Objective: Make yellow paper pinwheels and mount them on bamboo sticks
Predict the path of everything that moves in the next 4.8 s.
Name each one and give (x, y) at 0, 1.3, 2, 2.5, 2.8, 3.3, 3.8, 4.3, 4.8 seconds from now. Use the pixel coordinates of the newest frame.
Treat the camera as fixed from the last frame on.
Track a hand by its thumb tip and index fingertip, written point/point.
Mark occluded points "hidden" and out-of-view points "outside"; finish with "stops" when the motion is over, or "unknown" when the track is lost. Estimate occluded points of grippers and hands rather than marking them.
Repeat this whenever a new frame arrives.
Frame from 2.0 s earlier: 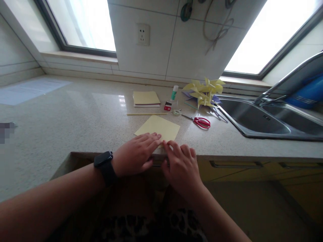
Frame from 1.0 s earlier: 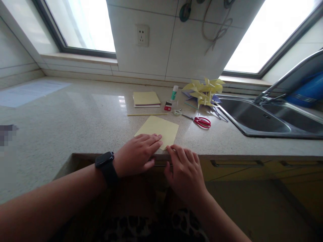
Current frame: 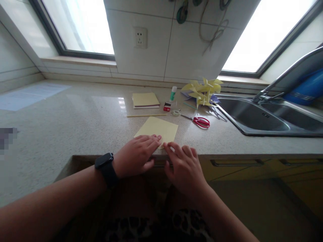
right hand: (168, 160)/(165, 144) (166, 159)/(163, 140) (167, 158)/(164, 143) (163, 159)/(161, 138) (162, 159)/(161, 137) (162, 158)/(160, 143) (166, 162)/(163, 149) (167, 164)/(163, 149) (166, 165)/(162, 148)

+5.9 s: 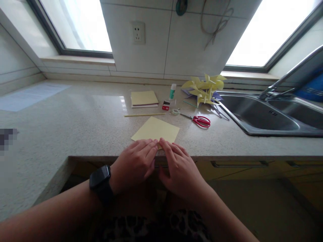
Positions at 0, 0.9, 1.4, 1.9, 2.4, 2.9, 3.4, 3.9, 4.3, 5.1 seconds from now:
yellow square paper sheet: (155, 133) (160, 133) (160, 134) (160, 134) (160, 136) (161, 136) (161, 137) stops
left hand: (154, 160)/(160, 146) (157, 163)/(165, 148) (159, 160)/(165, 150) (161, 158)/(165, 153) (161, 158)/(166, 155) (163, 161)/(167, 157) (162, 163)/(166, 162) (161, 166)/(165, 165) (161, 166)/(165, 166) (163, 167)/(168, 165)
right hand: (163, 167)/(160, 140) (174, 161)/(167, 148) (173, 160)/(168, 151) (172, 158)/(168, 153) (172, 157)/(169, 157) (171, 159)/(169, 161) (170, 162)/(169, 163) (170, 164)/(171, 164) stops

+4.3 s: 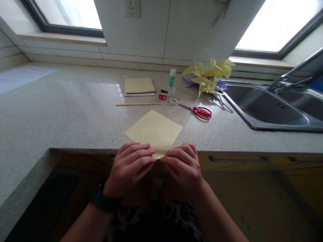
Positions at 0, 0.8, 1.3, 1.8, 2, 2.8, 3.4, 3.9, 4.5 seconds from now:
yellow square paper sheet: (153, 131) (155, 131) (156, 131) (150, 125) stops
left hand: (153, 161)/(156, 161) (155, 162)/(160, 160) (155, 161)/(161, 159) (154, 153)/(161, 144) (152, 153)/(160, 143) (151, 153)/(160, 139) (151, 155)/(159, 140) stops
right hand: (163, 160)/(162, 161) (163, 160)/(162, 161) (163, 160)/(161, 158) (165, 152)/(162, 148) (163, 153)/(159, 141) (167, 156)/(162, 147) (163, 154)/(159, 140) (158, 155)/(157, 136) (161, 156)/(159, 140)

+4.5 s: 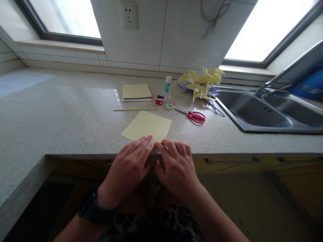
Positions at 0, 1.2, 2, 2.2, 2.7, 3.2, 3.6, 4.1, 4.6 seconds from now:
right hand: (157, 159)/(156, 144) (158, 159)/(156, 147) (159, 160)/(156, 150) (159, 161)/(156, 151) (159, 160)/(156, 149) (158, 159)/(155, 145) (156, 158)/(154, 142) (159, 159)/(156, 145) (159, 158)/(156, 146)

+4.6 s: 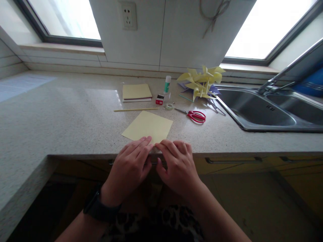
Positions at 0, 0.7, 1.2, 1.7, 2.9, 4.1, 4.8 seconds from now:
right hand: (159, 158)/(156, 145) (156, 158)/(155, 140) (158, 157)/(156, 139) (159, 157)/(156, 140) (163, 155)/(157, 147) (161, 156)/(157, 145) (161, 156)/(155, 148)

